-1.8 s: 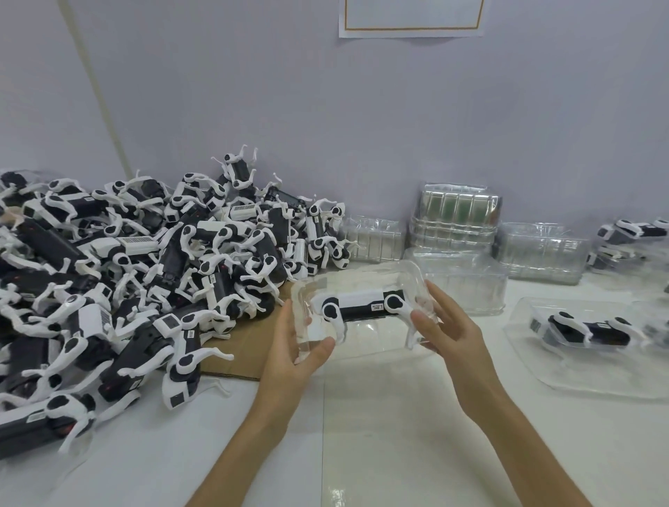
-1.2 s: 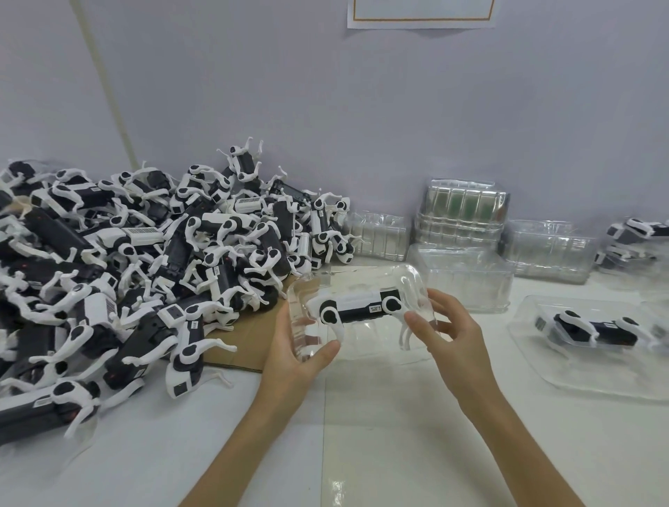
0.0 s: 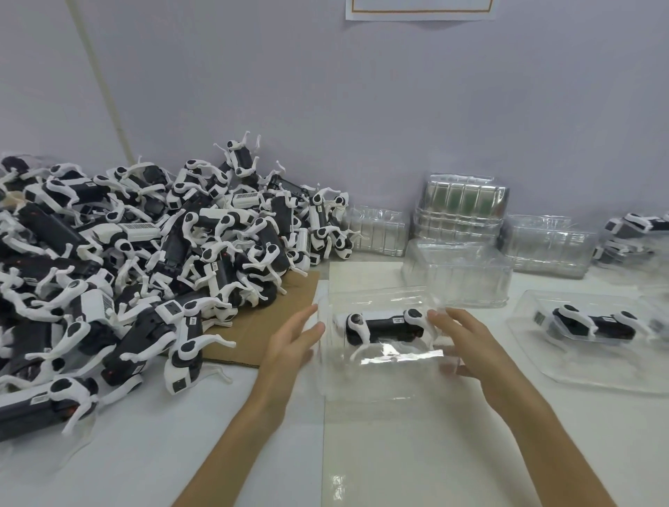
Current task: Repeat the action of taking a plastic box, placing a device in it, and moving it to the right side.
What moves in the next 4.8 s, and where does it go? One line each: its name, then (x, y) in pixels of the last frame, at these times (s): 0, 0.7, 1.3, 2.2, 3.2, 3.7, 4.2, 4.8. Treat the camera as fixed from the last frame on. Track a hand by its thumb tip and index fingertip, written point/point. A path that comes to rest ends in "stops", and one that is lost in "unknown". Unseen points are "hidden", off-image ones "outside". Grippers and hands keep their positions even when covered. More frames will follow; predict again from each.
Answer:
black and white robot dog toy: (385, 327) (421, 323) (521, 320) (590, 323) stops
clear plastic tray: (387, 345) (424, 334) (517, 341) (585, 340) stops
stack of clear plastic trays: (458, 273) (458, 273) (458, 273) (449, 273) (355, 306) (354, 308) (359, 297) (439, 260)
left hand: (322, 326)/(319, 299) (315, 320)/(324, 305) (319, 325)/(327, 307) (319, 328)/(329, 312) (345, 333)/(345, 334) (335, 327)/(347, 331) (352, 337)/(345, 346) (287, 303)/(292, 301)
right hand: (426, 311)/(426, 311) (354, 335)/(348, 301) (453, 329)/(442, 298) (461, 280)/(457, 249) (377, 313)/(380, 297) (376, 315)/(378, 297) (331, 355)/(398, 265) (423, 306)/(475, 233)

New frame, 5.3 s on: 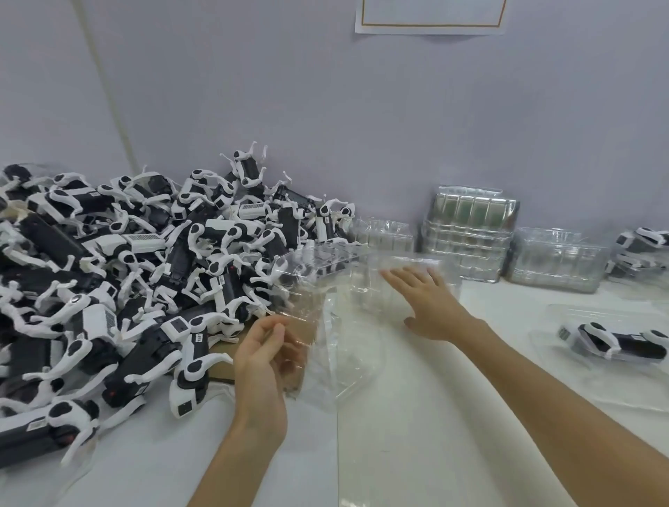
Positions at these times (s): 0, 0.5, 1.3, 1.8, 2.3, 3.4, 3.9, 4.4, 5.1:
clear plastic tray: (324, 319) (331, 308) (411, 408) stops
black and white robot dog toy: (191, 373) (191, 373) (191, 373) (175, 375) (304, 264) (411, 354) (407, 359) (405, 376) (409, 376)
left hand: (283, 328)/(291, 324) (299, 330)/(298, 328) (311, 339)/(321, 343) unknown
right hand: (411, 315)/(384, 264) (378, 332)/(380, 305) (362, 303)/(357, 283) (190, 348)/(189, 352) (322, 239)/(306, 252) (427, 364)/(412, 338) (424, 369)/(402, 343) (418, 374)/(386, 357) (439, 349)/(440, 329)

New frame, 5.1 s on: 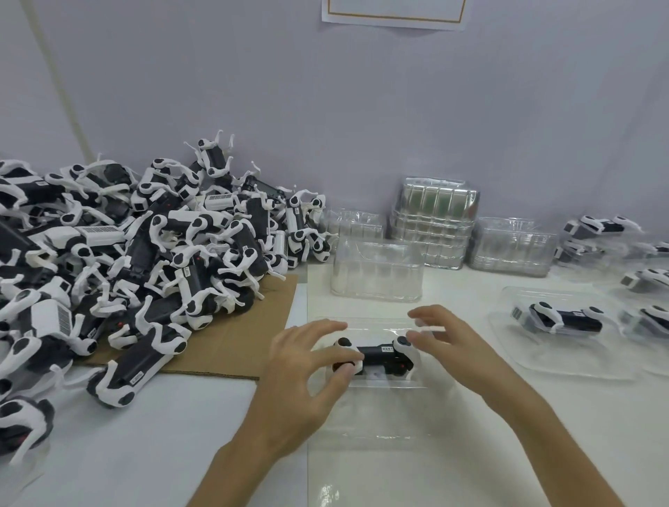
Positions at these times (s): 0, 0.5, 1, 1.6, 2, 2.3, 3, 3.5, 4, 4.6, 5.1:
stack of clear plastic trays: (377, 270) (377, 270) (377, 270) (377, 270) (377, 270) (377, 270) (377, 270) (377, 270) (377, 267) (344, 283) (331, 305)
clear plastic tray: (373, 378) (382, 375) (370, 348) (409, 358) (434, 344) (476, 320) (515, 262) (516, 277) (539, 284) stops
black and white robot dog toy: (374, 356) (376, 359) (366, 336) (406, 338) (422, 330) (463, 302) (503, 255) (520, 265) (540, 272) stops
left hand: (350, 363)/(363, 359) (356, 352)/(338, 313) (326, 349)/(306, 296) (347, 364)/(336, 315) (312, 341)/(318, 320) (314, 344)/(322, 326) (324, 349)/(324, 335) (327, 345)/(331, 335) (325, 353)/(332, 340) (332, 340)/(331, 325) (323, 326)/(336, 319)
right hand: (403, 331)/(404, 312) (400, 353)/(407, 311) (400, 340)/(401, 312) (393, 352)/(401, 286) (405, 360)/(388, 345) (448, 332)/(435, 310) (519, 269)/(493, 261) (473, 279)/(468, 259) (412, 246)/(408, 234) (361, 292)/(367, 281) (348, 333)/(355, 311)

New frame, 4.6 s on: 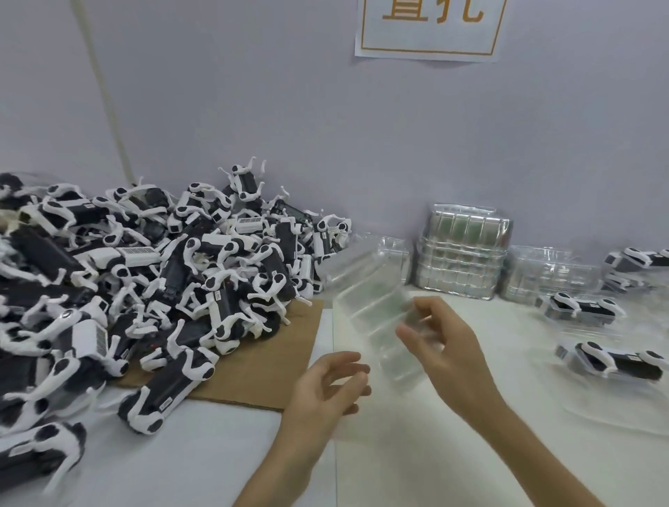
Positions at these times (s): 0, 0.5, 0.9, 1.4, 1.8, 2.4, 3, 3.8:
stack of clear plastic trays: (378, 317) (366, 340) (376, 334) (455, 323) (466, 345) (467, 304) stops
clear plastic tray: hidden hidden hidden (338, 329) (351, 344) (369, 361) (401, 384) (355, 338)
left hand: (366, 378)/(362, 359) (357, 362)/(370, 355) (348, 361)/(363, 355) (312, 364)/(319, 357) (306, 370)/(304, 366) (317, 379)/(322, 365) (358, 398)/(377, 373) (328, 368)/(325, 358)
right hand: (396, 327)/(402, 315) (382, 370)/(390, 348) (401, 358)/(410, 337) (469, 357)/(465, 325) (488, 366)/(472, 342) (437, 350)/(432, 340) (380, 401)/(368, 369) (407, 349)/(433, 310)

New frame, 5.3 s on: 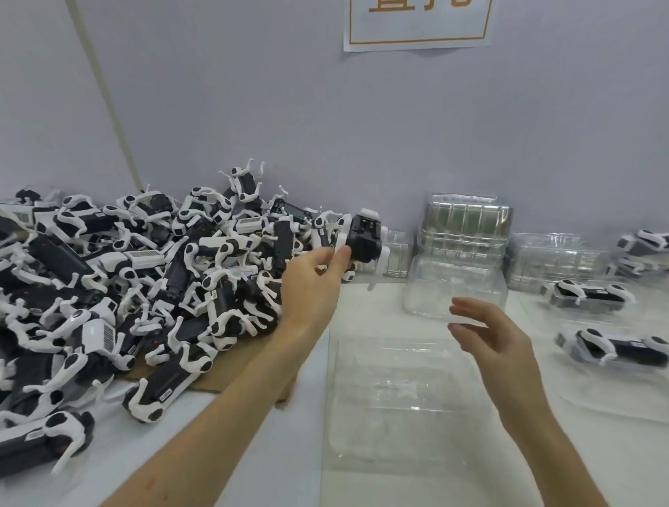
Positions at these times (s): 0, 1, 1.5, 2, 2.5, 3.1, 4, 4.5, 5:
clear plastic tray: (408, 402) (408, 402) (408, 402) (408, 402) (381, 367) (367, 353) (382, 383) stops
black and white robot dog toy: (363, 237) (406, 338) (383, 361) (382, 364) (382, 348) (382, 346) (412, 302) hidden hidden
left hand: (345, 244)/(358, 262) (335, 370)/(346, 339) (319, 370)/(345, 349) (328, 362)/(322, 329) (337, 362)/(325, 319) (330, 348)/(315, 324) (325, 344)/(310, 317) unknown
right hand: (452, 326)/(453, 300) (431, 343)/(431, 332) (404, 383)/(409, 357) (431, 370)/(415, 327) (434, 330)/(419, 316) (396, 367)/(392, 334) (427, 318)/(414, 298) unknown

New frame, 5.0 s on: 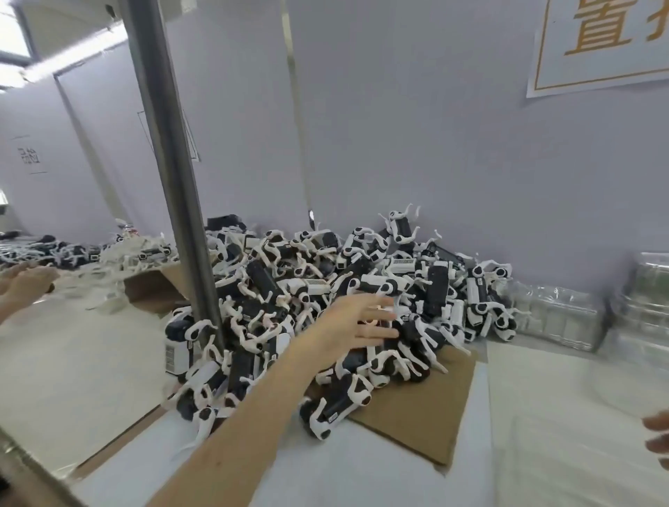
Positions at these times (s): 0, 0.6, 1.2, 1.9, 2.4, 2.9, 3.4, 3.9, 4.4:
clear plastic tray: (575, 465) (575, 465) (575, 465) (575, 465) (575, 465) (575, 465) (575, 465) outside (608, 492)
black and white robot dog toy: hidden hidden (394, 286) outside outside outside (608, 465) (596, 483) (582, 463)

